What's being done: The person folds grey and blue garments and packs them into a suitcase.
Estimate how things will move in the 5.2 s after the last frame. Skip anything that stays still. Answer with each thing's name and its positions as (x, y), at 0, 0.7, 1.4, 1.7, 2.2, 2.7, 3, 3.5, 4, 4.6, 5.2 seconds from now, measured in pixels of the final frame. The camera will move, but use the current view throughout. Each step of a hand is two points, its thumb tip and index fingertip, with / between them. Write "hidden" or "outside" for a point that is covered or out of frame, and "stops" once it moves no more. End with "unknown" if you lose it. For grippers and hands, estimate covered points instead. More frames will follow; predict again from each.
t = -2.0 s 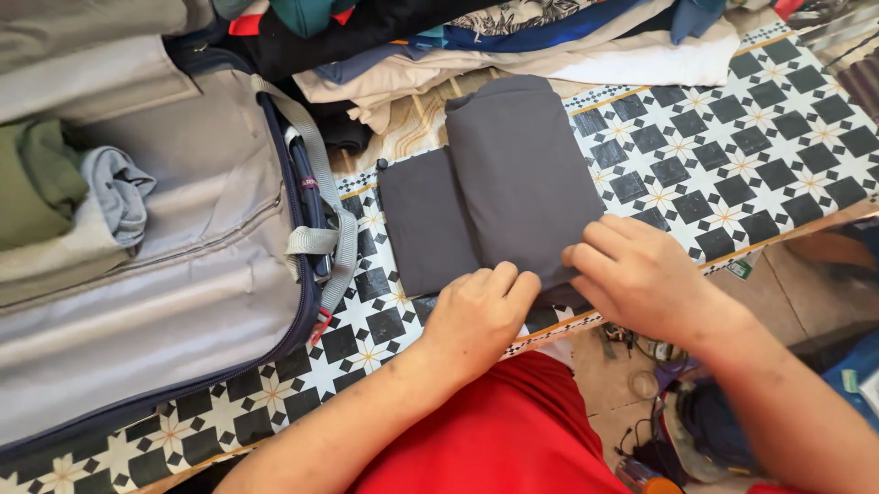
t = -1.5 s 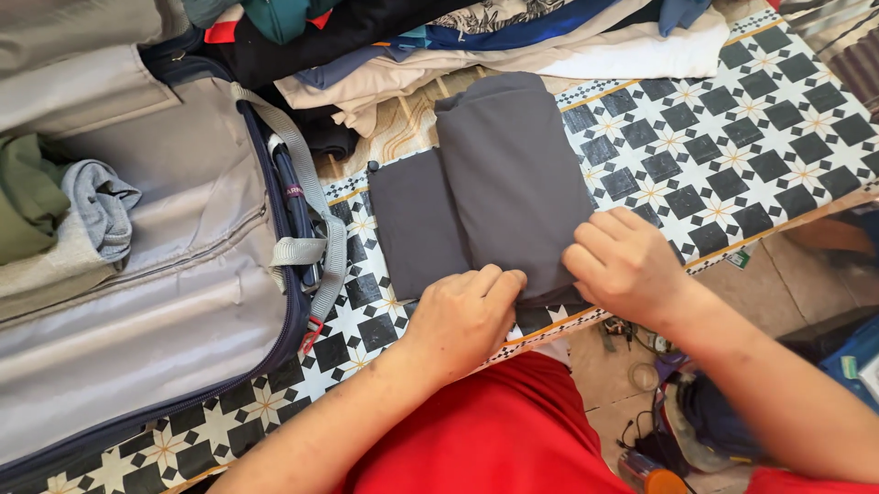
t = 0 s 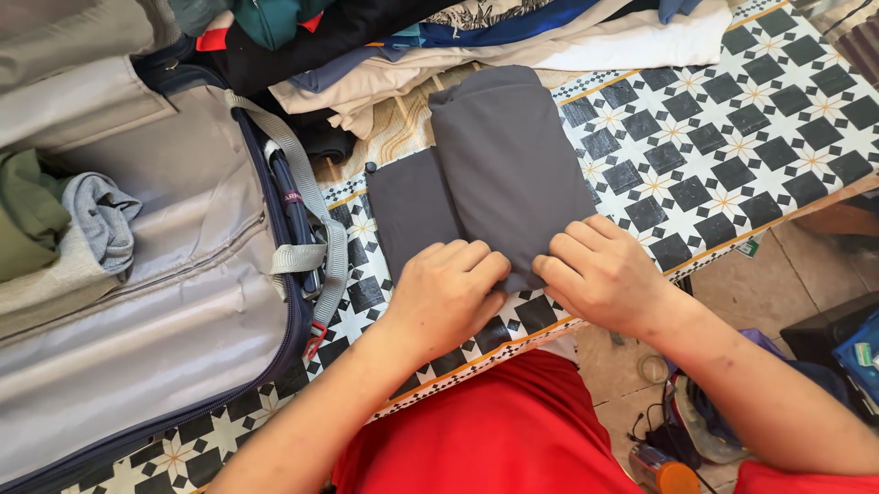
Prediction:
left hand: (499, 289)/(499, 274) (497, 292)/(497, 276) (496, 288)/(498, 278) (495, 285)/(498, 276) (495, 287)/(498, 275) (492, 289)/(534, 255) (494, 290)/(534, 255) (501, 292)/(536, 251) (559, 285)/(547, 230) (564, 273)/(578, 196) (567, 272)/(578, 195)
right hand: (551, 279)/(540, 262) (552, 282)/(539, 261) (594, 258)/(600, 248) (601, 269)/(608, 260) (558, 265)/(564, 255) (464, 146)/(449, 94) (439, 137)/(438, 101) (437, 115)/(447, 108) (464, 100)/(471, 91) (476, 97)/(481, 89) (510, 96)/(518, 107)

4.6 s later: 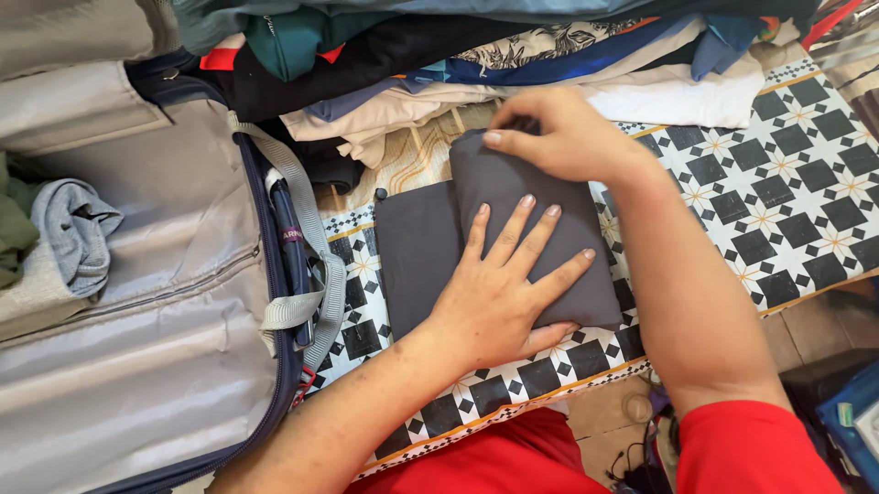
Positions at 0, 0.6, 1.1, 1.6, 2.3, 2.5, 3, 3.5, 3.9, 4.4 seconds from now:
right hand: (491, 138)/(496, 129) (524, 136)/(531, 147) (560, 132)/(554, 134) (561, 138)/(551, 139) (533, 139)/(526, 130) (504, 141)/(510, 136) (462, 153)/(460, 127) (456, 157)/(466, 145) (461, 156)/(468, 148) (567, 139)/(564, 145)

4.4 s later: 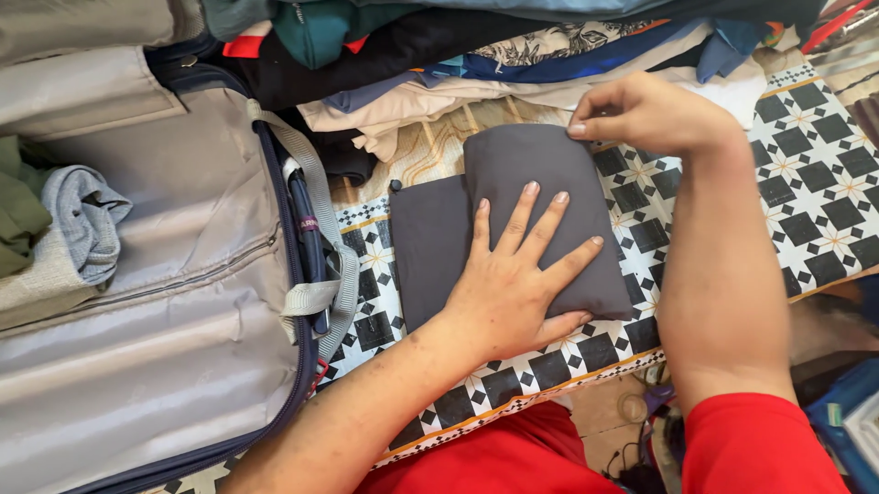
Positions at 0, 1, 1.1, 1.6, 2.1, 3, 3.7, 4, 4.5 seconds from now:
dark grey folded garment: (519, 229) (520, 233) (521, 233) (526, 233) (521, 232) (515, 228) (520, 225) (528, 229) (534, 220)
left hand: (585, 322)/(598, 243) (585, 323)/(598, 242) (585, 323)/(596, 244) (561, 273)/(548, 245) (414, 184)/(425, 158) (424, 180)/(420, 150) (427, 181)/(422, 149) (458, 184)/(448, 160) (522, 227)/(506, 192)
right hand: (577, 131)/(573, 138) (555, 137)/(546, 135) (559, 133)/(542, 117) (486, 185)/(475, 168) (479, 242)/(483, 228) (470, 254)/(470, 227) (495, 298)/(480, 249) (505, 332)/(478, 274) (595, 209)/(625, 137)

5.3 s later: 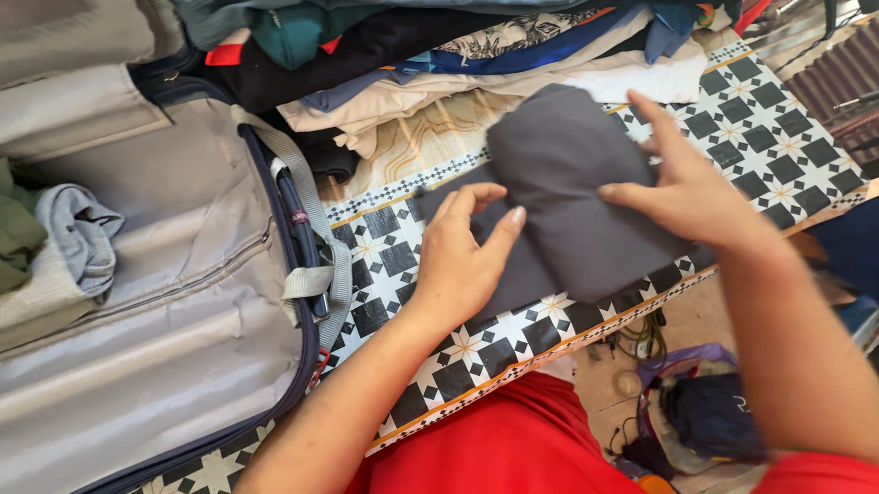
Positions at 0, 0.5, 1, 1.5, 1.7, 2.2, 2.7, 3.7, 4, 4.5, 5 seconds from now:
dark grey folded garment: (563, 203) (512, 211) (498, 231) (499, 228) (498, 226) (506, 241) (508, 246) stops
left hand: (516, 217)/(497, 197) (468, 180)/(464, 176) (479, 196)/(399, 164) (557, 261)/(506, 190) (563, 272)/(513, 193) (568, 274)/(518, 191) (569, 276)/(522, 191) (569, 272)/(526, 187) stops
right hand: (603, 195)/(633, 95) (546, 295)/(509, 217) (518, 300)/(512, 207) (555, 278)/(525, 199) (490, 176)/(467, 134) (438, 167)/(451, 163) (433, 182)/(440, 169) (485, 149)/(494, 160) (501, 151)/(498, 128) (506, 154)/(511, 166) (507, 155)/(493, 137)

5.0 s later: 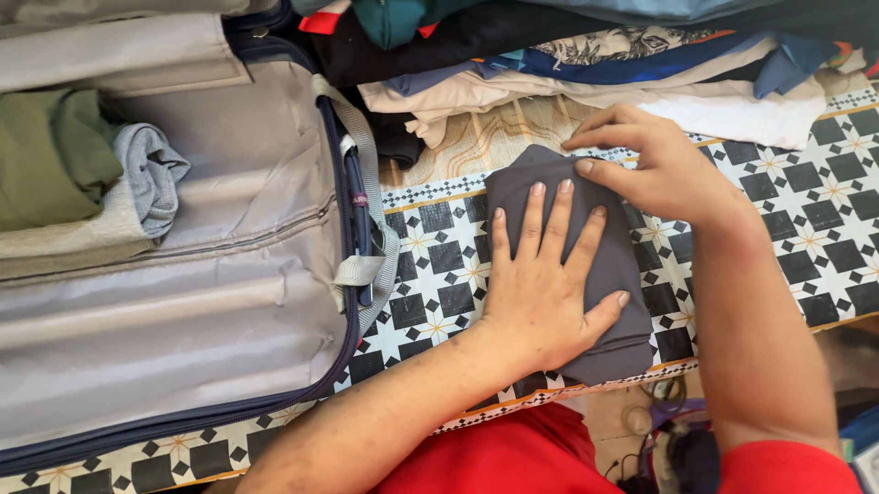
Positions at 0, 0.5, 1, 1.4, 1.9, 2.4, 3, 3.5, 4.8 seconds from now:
dark grey folded garment: (566, 265) (569, 269) (565, 268) (567, 269) (574, 275) (579, 269) (562, 274) (553, 241) (527, 222)
left hand: (619, 300)/(594, 208) (621, 301)/(595, 208) (624, 296)/(598, 204) (628, 281)/(599, 206) (568, 203)/(564, 168) (529, 225)/(482, 172) (498, 288)/(427, 206) (580, 277)/(554, 169) (565, 257)/(519, 170)
right hand: (583, 170)/(571, 149) (529, 176)/(533, 166) (526, 162)/(524, 161) (575, 165)/(571, 172) (605, 165)/(599, 131) (562, 221)/(557, 118) (601, 269)/(559, 156) (631, 182)/(612, 144) (587, 152)/(599, 155)

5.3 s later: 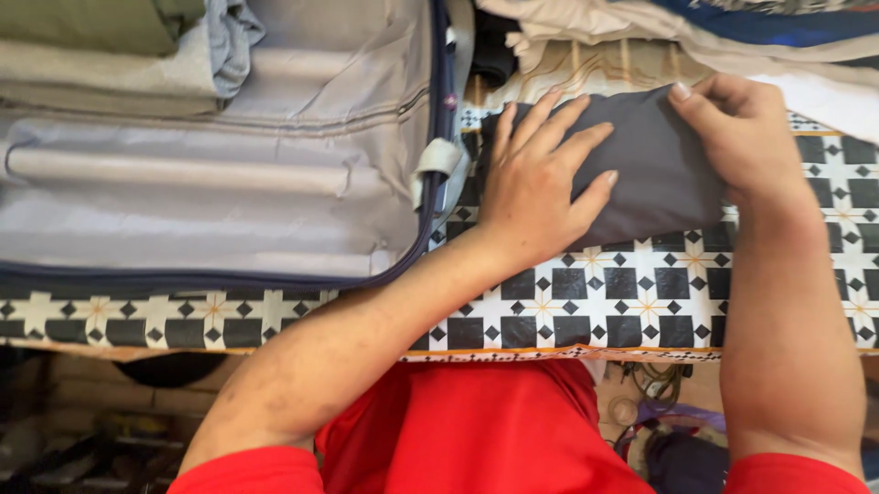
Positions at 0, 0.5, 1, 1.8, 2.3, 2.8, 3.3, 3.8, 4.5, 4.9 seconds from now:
dark grey folded garment: (604, 167) (601, 164) (601, 162) (597, 157) (603, 167) (604, 166) (602, 169) (602, 181) (585, 179) (584, 176)
left hand: (610, 176)/(605, 127) (610, 176)/(603, 130) (596, 160)/(594, 129) (642, 202)/(625, 130) (639, 236)/(655, 149) (646, 229)/(651, 150) (647, 234)/(654, 149) (638, 244)/(656, 157) (630, 242)/(648, 156) (630, 246)/(647, 160)
right hand: (674, 94)/(677, 106) (676, 90)/(681, 95) (674, 106)/(678, 120) (669, 99)/(670, 114) (671, 97)/(672, 117) (669, 90)/(677, 103) (686, 106)/(706, 103) (700, 139)/(696, 142) (695, 186)/(699, 177) (700, 181)/(703, 162)

